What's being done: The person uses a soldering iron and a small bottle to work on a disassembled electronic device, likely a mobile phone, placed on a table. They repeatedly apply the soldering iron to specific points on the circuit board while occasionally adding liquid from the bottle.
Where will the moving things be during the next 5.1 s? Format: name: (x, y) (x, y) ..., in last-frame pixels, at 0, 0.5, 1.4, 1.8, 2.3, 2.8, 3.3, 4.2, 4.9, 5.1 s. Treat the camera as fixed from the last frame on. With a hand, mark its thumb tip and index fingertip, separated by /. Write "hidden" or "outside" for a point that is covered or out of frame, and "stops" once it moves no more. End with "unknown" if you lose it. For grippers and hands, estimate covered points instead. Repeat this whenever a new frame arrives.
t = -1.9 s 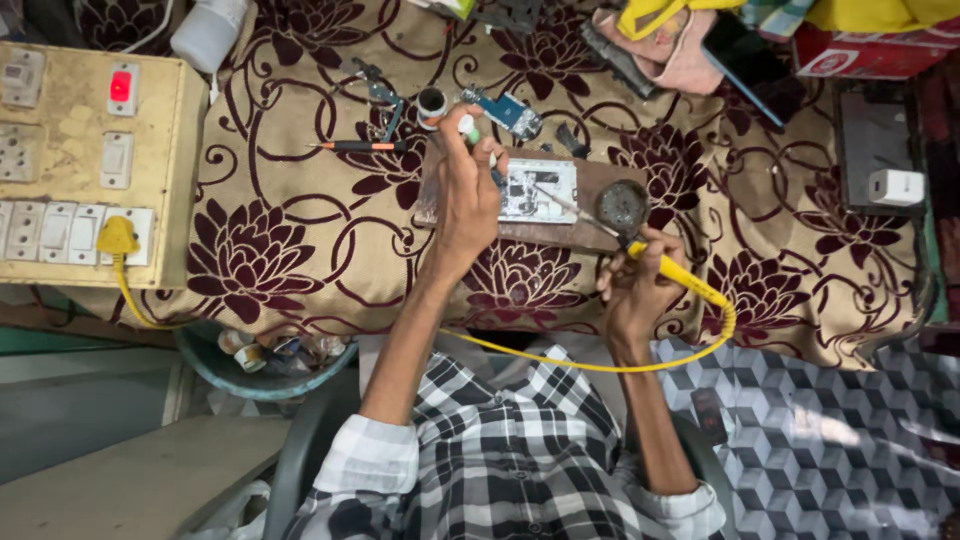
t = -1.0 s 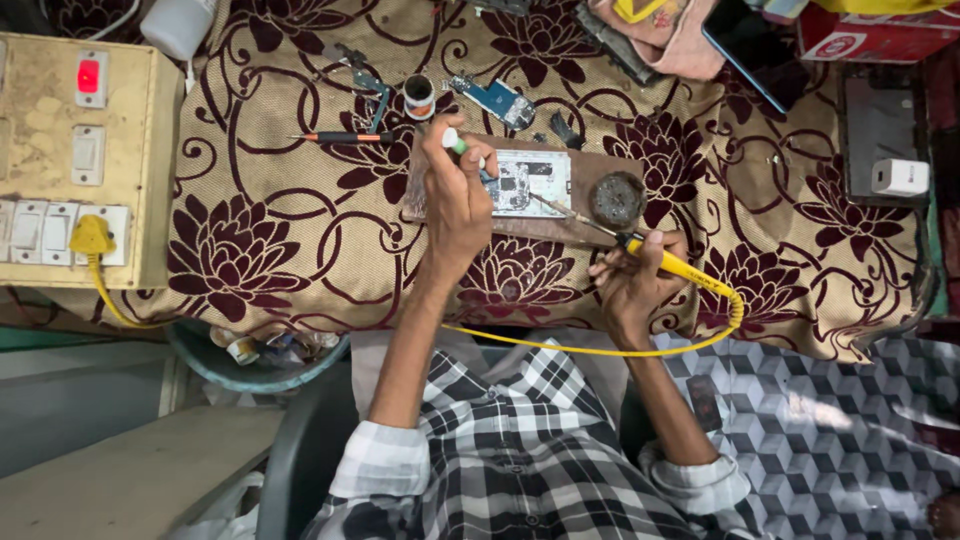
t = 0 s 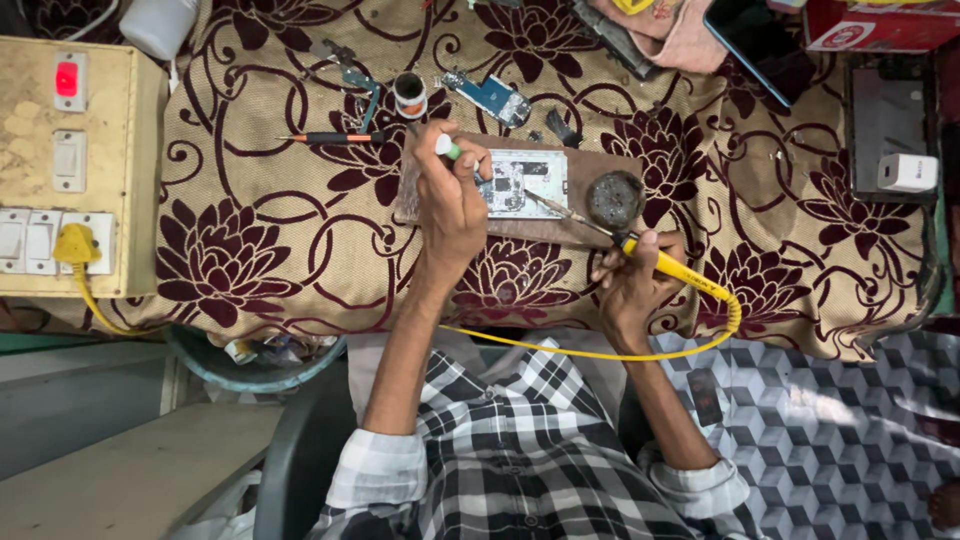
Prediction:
yellow soldering iron: (645, 252) (642, 245) (631, 247) (629, 249) (631, 247) (622, 245) (619, 234) (634, 250) (629, 241) (644, 251)
left hand: (464, 150)/(458, 124) (465, 152)/(462, 125) (463, 150)/(458, 121) (453, 152)/(443, 111) (453, 146)/(451, 116) (458, 144)/(456, 111) (461, 145)/(460, 119) (462, 141)/(455, 105) (462, 141)/(457, 107) (466, 137)/(465, 106)
right hand: (653, 235)/(642, 244) (648, 232)/(638, 235) (633, 230)/(620, 237) (635, 230)/(625, 236) (636, 231)/(623, 239) (622, 217)/(615, 241) (624, 210)/(614, 230) (641, 229)/(630, 241) (635, 222)/(623, 236) (650, 236)/(643, 229)

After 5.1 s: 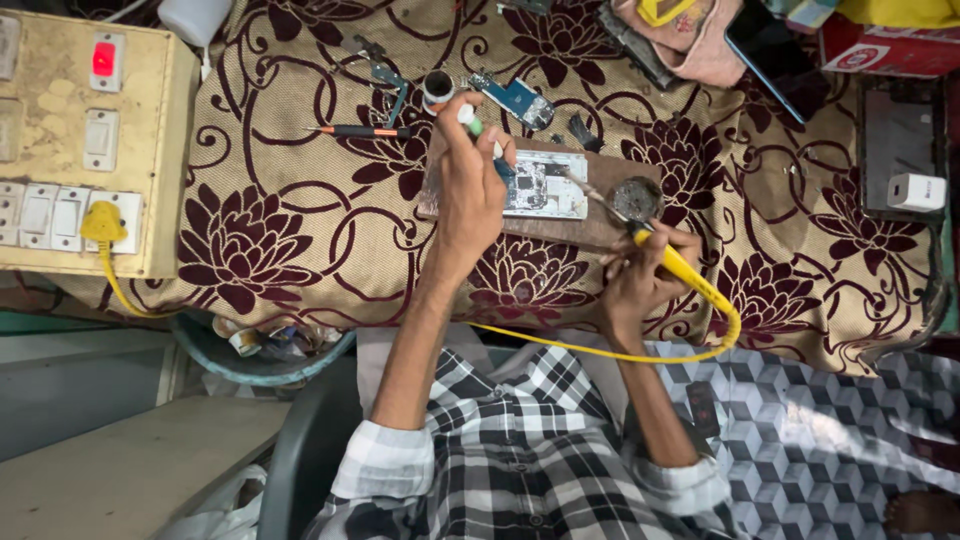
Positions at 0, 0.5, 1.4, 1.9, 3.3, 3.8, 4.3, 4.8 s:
right hand: (661, 233)/(654, 227) (682, 233)/(667, 236) (667, 229)/(657, 237) (664, 230)/(656, 239) (669, 237)/(661, 243) (668, 227)/(662, 235) stops

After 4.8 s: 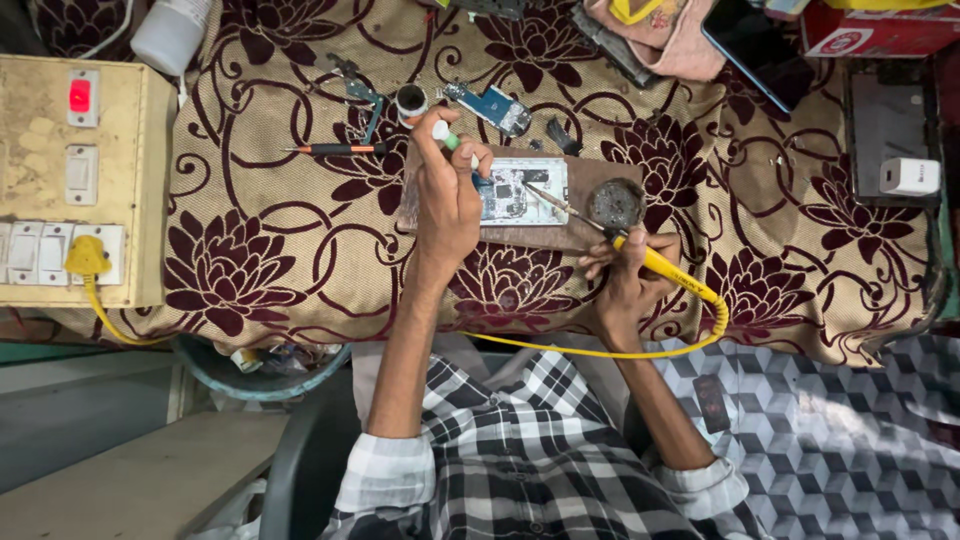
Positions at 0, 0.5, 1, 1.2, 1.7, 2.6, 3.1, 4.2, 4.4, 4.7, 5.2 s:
right hand: (642, 236)/(639, 241) (644, 236)/(636, 244) (639, 228)/(634, 237) (638, 234)/(632, 245) (639, 238)/(634, 246) (628, 235)/(625, 248) (619, 223)/(620, 244) (635, 237)/(634, 243) (623, 252)/(638, 238) (637, 258)/(636, 242) (660, 257)/(642, 251)

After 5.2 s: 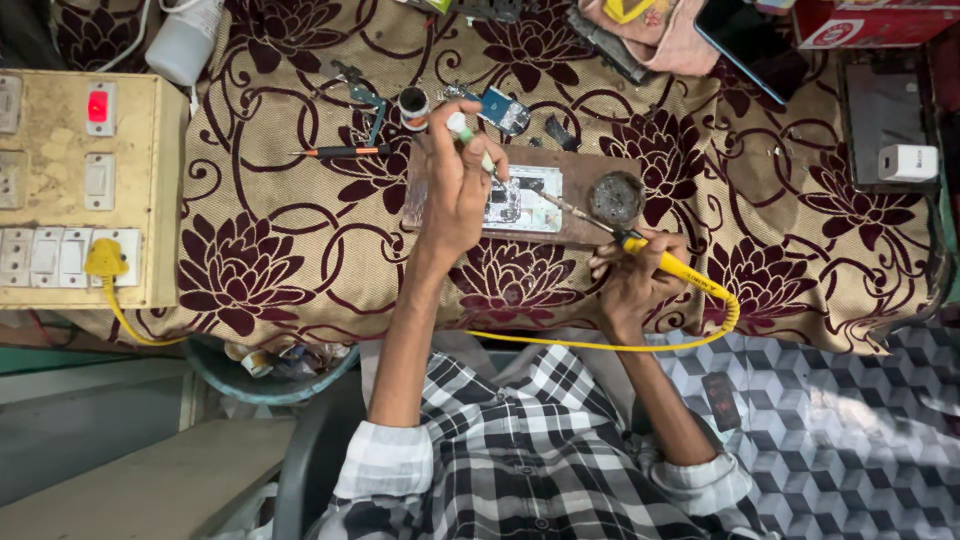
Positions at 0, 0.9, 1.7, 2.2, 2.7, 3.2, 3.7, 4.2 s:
right hand: (662, 243)/(646, 239) (653, 229)/(637, 234) (640, 230)/(631, 232) stops

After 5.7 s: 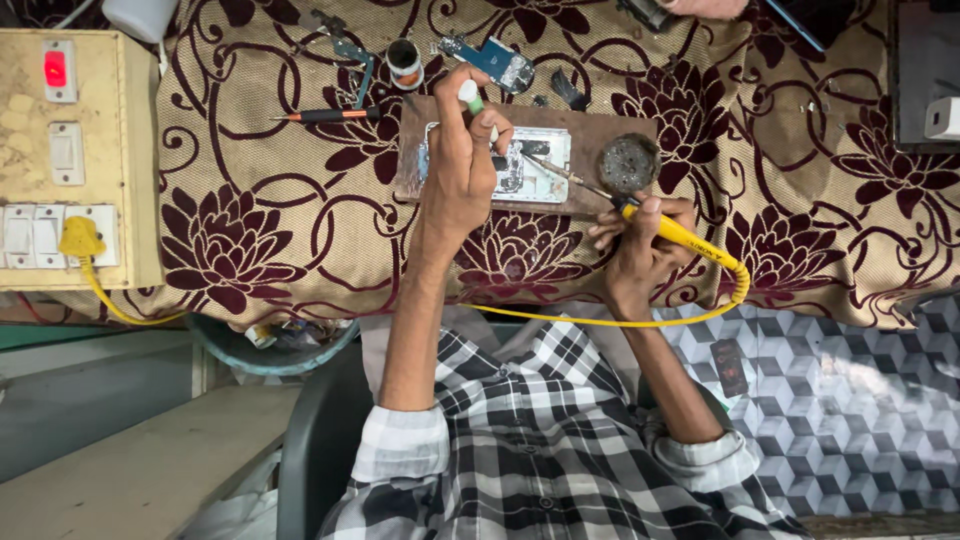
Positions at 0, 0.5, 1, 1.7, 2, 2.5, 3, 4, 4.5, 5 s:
yellow soldering iron: (646, 219) (645, 222) (646, 219) (643, 216) (643, 213) (643, 224) (641, 224) (641, 224) (642, 231) (637, 237)
right hand: (655, 204)/(645, 205) (654, 207)/(645, 207) (656, 205)/(644, 206) (651, 203)/(639, 204) (649, 199)/(638, 199) (655, 208)/(646, 212) (653, 209)/(643, 215) (651, 209)/(641, 209) (650, 217)/(642, 213) (628, 238)/(637, 224)

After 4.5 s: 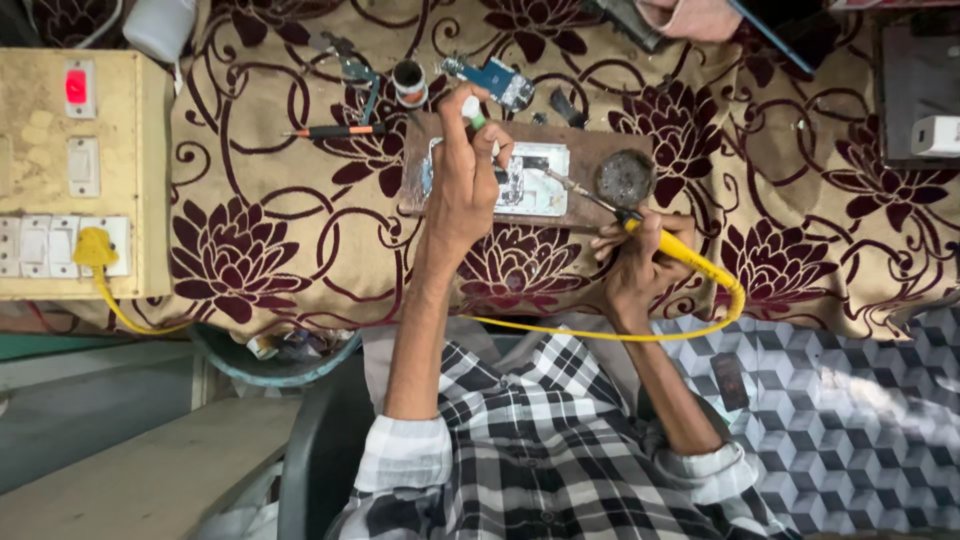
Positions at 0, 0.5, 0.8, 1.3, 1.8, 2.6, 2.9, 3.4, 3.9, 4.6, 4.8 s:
yellow soldering iron: (648, 233) (643, 239) (659, 265) (648, 284) (679, 279) (654, 246) (656, 231) (625, 211) stops
green and white screwdriver: (478, 121) (484, 123) (451, 100) (473, 125) (461, 128) (436, 135) (409, 121) (409, 134) stops
disassembled white phone: (499, 177) (501, 179) (507, 184) (519, 174) (485, 158) (488, 171) stops
left hand: (486, 125)/(492, 92) (493, 124)/(492, 90) (460, 105)/(463, 67) (480, 134)/(464, 135) (470, 195)/(464, 220) (441, 141)/(441, 119) (420, 128)/(410, 107) (414, 142)/(397, 113) (425, 138)/(408, 99) stops
right hand: (656, 219)/(647, 215) (634, 239)/(643, 226) (655, 262)/(664, 252) (642, 275)/(648, 269) (678, 268)/(685, 267) (656, 249)/(663, 230) (656, 241)/(658, 211) (630, 194)/(616, 199) (626, 196)/(618, 203) stops

